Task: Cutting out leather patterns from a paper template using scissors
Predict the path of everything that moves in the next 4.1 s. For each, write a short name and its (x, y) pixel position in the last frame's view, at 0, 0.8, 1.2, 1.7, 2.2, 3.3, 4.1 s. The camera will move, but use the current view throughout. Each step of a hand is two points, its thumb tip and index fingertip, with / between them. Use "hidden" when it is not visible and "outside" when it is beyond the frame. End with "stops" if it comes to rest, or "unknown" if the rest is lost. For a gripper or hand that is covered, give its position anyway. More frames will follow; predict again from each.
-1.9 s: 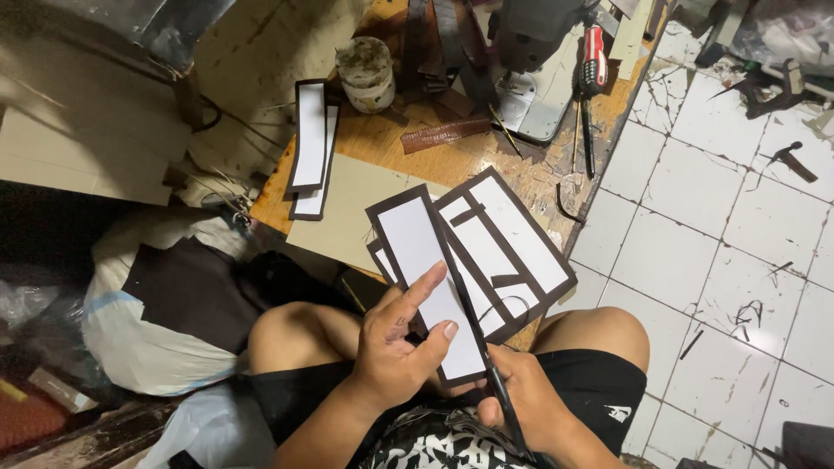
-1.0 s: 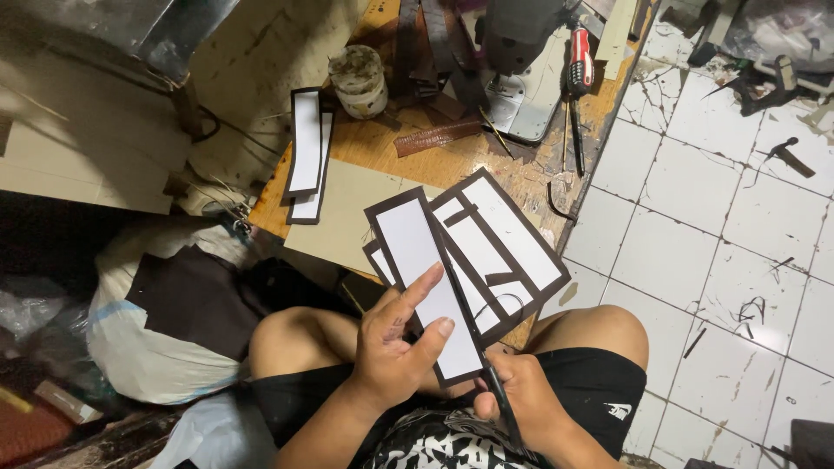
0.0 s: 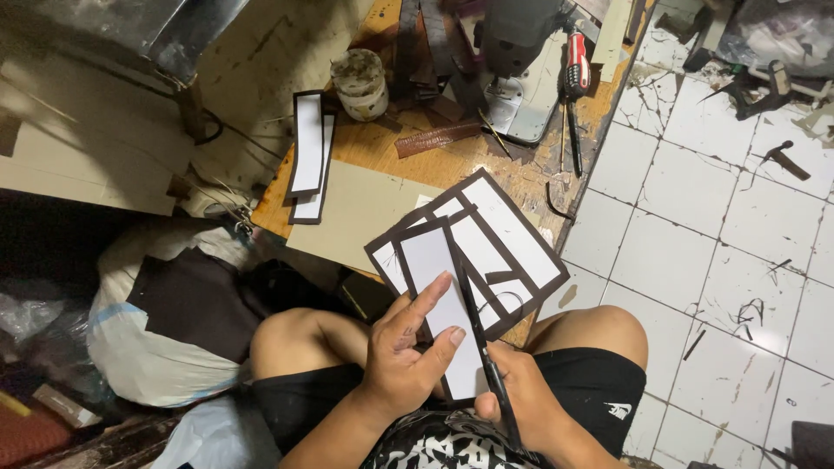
black scissors: (486, 354) (488, 354) (491, 355) (493, 356) (492, 355) (497, 348) (516, 336)
leather strip with white paper template: (440, 310) (449, 331) (456, 342) (458, 342) (460, 341) (464, 349) (296, 151)
left hand: (456, 332)/(442, 280) (449, 327)/(444, 277) (459, 334)/(453, 286) (460, 335)/(453, 287) (461, 333)/(455, 286) (464, 342)/(457, 291) (312, 182)/(298, 157)
right hand: (483, 397)/(477, 384) (483, 395)/(450, 361) (486, 392)/(451, 356) (489, 395)/(490, 386) (491, 394)/(485, 384) (493, 377)/(500, 380) (521, 376)/(511, 385)

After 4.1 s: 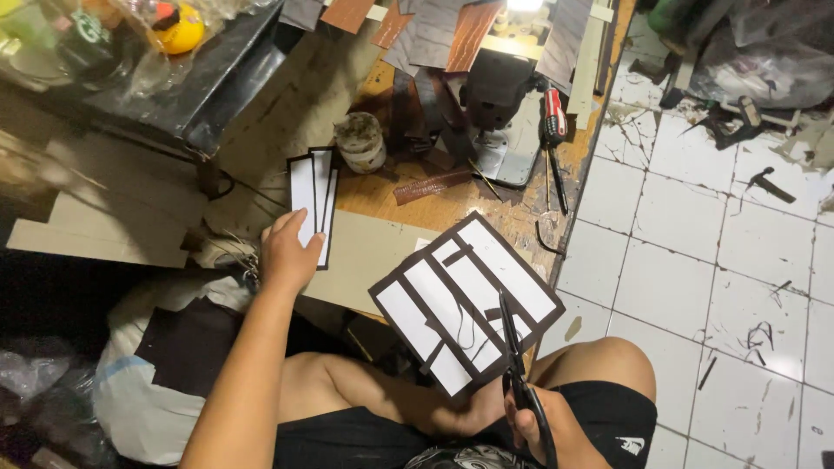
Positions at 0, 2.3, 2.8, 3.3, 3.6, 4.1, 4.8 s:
black scissors: (517, 375) (480, 467) outside outside (578, 454) (587, 426) (592, 408)
right hand: (524, 416)/(516, 426) outside outside outside (549, 468)/(551, 460) (559, 441)/(556, 434) (569, 427)/(564, 424)

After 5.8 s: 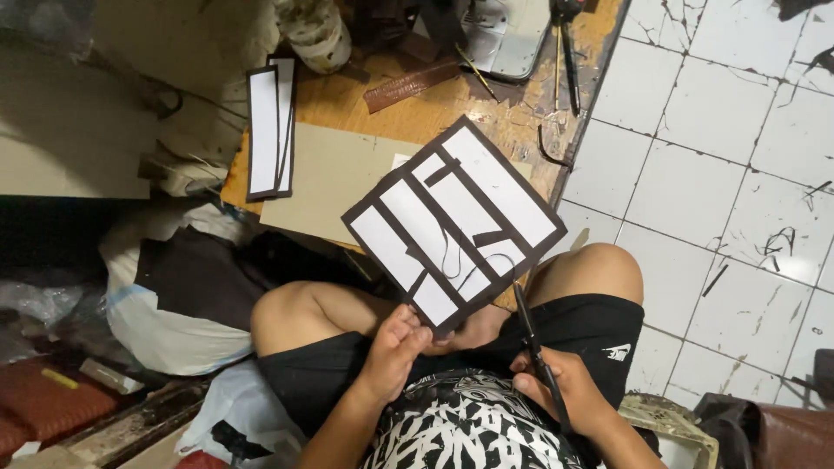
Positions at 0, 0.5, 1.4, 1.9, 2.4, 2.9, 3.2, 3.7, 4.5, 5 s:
black scissors: (537, 356) (539, 347) (537, 368) (510, 387) (503, 393) (501, 384) (501, 379) (493, 384) (465, 380) (467, 379)
leather sheet with several white templates: (453, 224) (436, 196) (462, 199) (410, 243) (394, 246) (397, 242) stops
left hand: (433, 327)/(422, 322) (413, 277)/(369, 228) (472, 266)/(472, 193) (402, 305)/(377, 271) (375, 308)/(340, 282) (376, 279)/(375, 277) (340, 309)/(345, 312) (393, 327)/(386, 309) (401, 324)/(380, 294) (400, 325)/(378, 295)
right hand: (517, 374)/(518, 376) (517, 371)/(509, 368) (537, 403)/(510, 390) (501, 415)/(503, 408) (495, 423)/(513, 416) (494, 407)/(510, 409) (494, 402)/(510, 405) (483, 411)/(505, 408) (449, 399)/(475, 403) (457, 402)/(489, 405)

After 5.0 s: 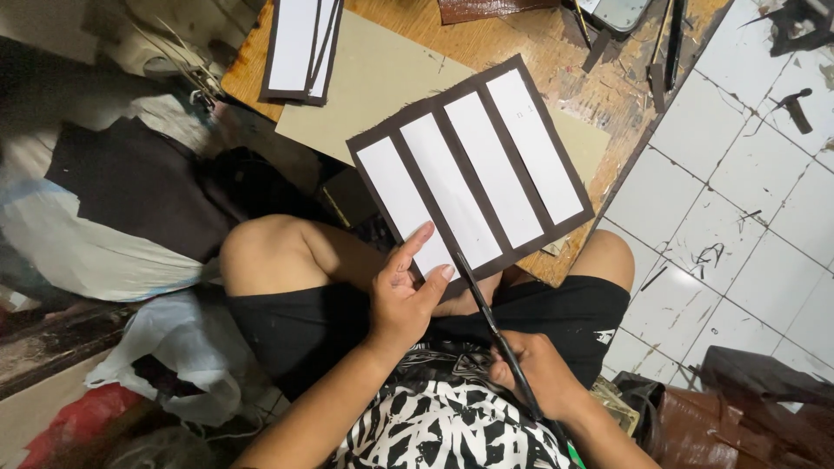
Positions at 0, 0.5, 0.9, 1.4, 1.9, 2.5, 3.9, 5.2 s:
black scissors: (499, 340) (490, 325) (487, 323) (478, 311) (468, 299) (466, 295) (674, 310) (531, 278)
leather sheet with several white templates: (469, 175) (469, 182) (468, 185) (467, 187) (468, 189) (466, 198) (613, 222) (478, 198)
left hand: (447, 268)/(428, 227) (447, 274)/(426, 231) (445, 277)/(422, 233) (447, 284)/(421, 237) (446, 288)/(419, 236) (419, 262)/(396, 215) (631, 258)/(636, 155) (392, 242)/(382, 215)
right hand: (491, 363)/(510, 369) (478, 351)/(500, 358) (476, 346)/(503, 358) (462, 333)/(493, 347) (453, 322)/(487, 338) (449, 321)/(491, 332) (725, 414)/(635, 344) (521, 316)/(518, 308)

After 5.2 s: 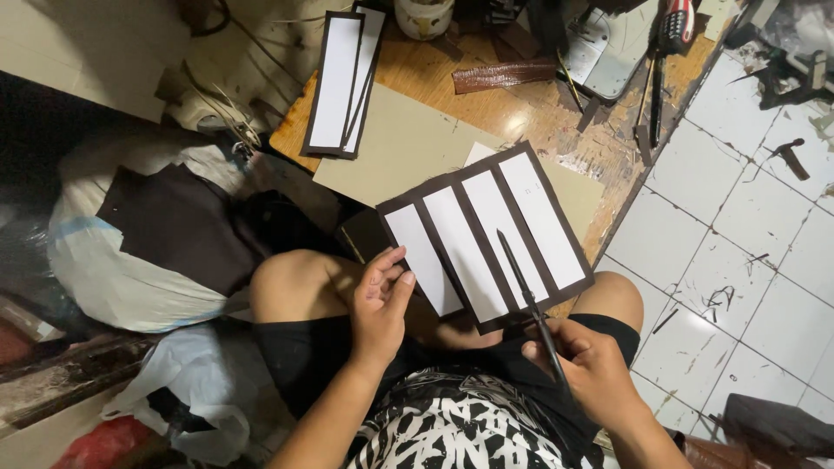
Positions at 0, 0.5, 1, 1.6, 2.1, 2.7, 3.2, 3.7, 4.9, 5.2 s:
black scissors: (536, 311) (537, 315) (517, 312) (507, 327) (483, 318) (473, 313) (468, 302) (463, 293) (488, 333) (496, 359)
leather strip with white paper template: hidden hidden hidden hidden hidden hidden hidden hidden (373, 314) (382, 330)
left hand: (409, 276)/(399, 251) (380, 267)/(398, 280) (413, 268)/(399, 262) (423, 275)/(412, 244) (428, 280)/(415, 247) (430, 284)/(417, 249) (431, 286)/(416, 250) (430, 288)/(415, 252) (389, 306)/(396, 274) (395, 337)/(420, 302)
right hand: (528, 346)/(525, 339) (524, 352)/(520, 333) (520, 368)/(509, 331) (517, 373)/(505, 358) (489, 348)/(492, 350) (474, 342)/(484, 343) (461, 330)/(483, 333) (452, 321)/(479, 324) (508, 389)/(484, 349) (515, 432)/(473, 348)

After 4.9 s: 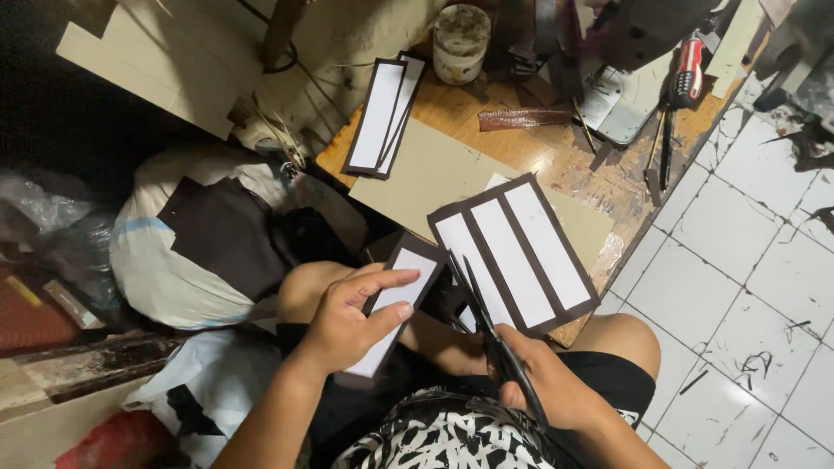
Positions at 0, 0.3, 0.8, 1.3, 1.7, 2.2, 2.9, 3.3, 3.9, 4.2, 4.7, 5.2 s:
black scissors: (494, 340) (500, 364) (510, 368) (509, 359) (505, 356) (503, 345) (536, 322) (502, 354) (515, 340) stops
leather strip with white paper template: (391, 310) (397, 322) (402, 326) (404, 326) (402, 331) (406, 325) (441, 304) (435, 294) (373, 247) (403, 259) (420, 263) (420, 261)
left hand: (406, 304)/(415, 276) (408, 332)/(434, 301) (415, 335)/(442, 304) (419, 333)/(446, 301) (420, 337)/(446, 306) (425, 329)/(445, 291) (478, 344)/(486, 313) (461, 328)/(481, 305) (426, 256)/(413, 219) (477, 262)/(461, 229) (493, 265)/(474, 230) (493, 263)/(475, 228)
right hand: (507, 389)/(491, 359) (511, 427)/(480, 356) (521, 425)/(482, 350) (514, 416)/(497, 373) (514, 414)/(485, 356) (513, 397)/(489, 355) (493, 357)/(501, 329) (524, 378)/(477, 389) (518, 380)/(485, 340) (511, 390)/(484, 318) (515, 386)/(486, 322) (513, 387)/(488, 340)

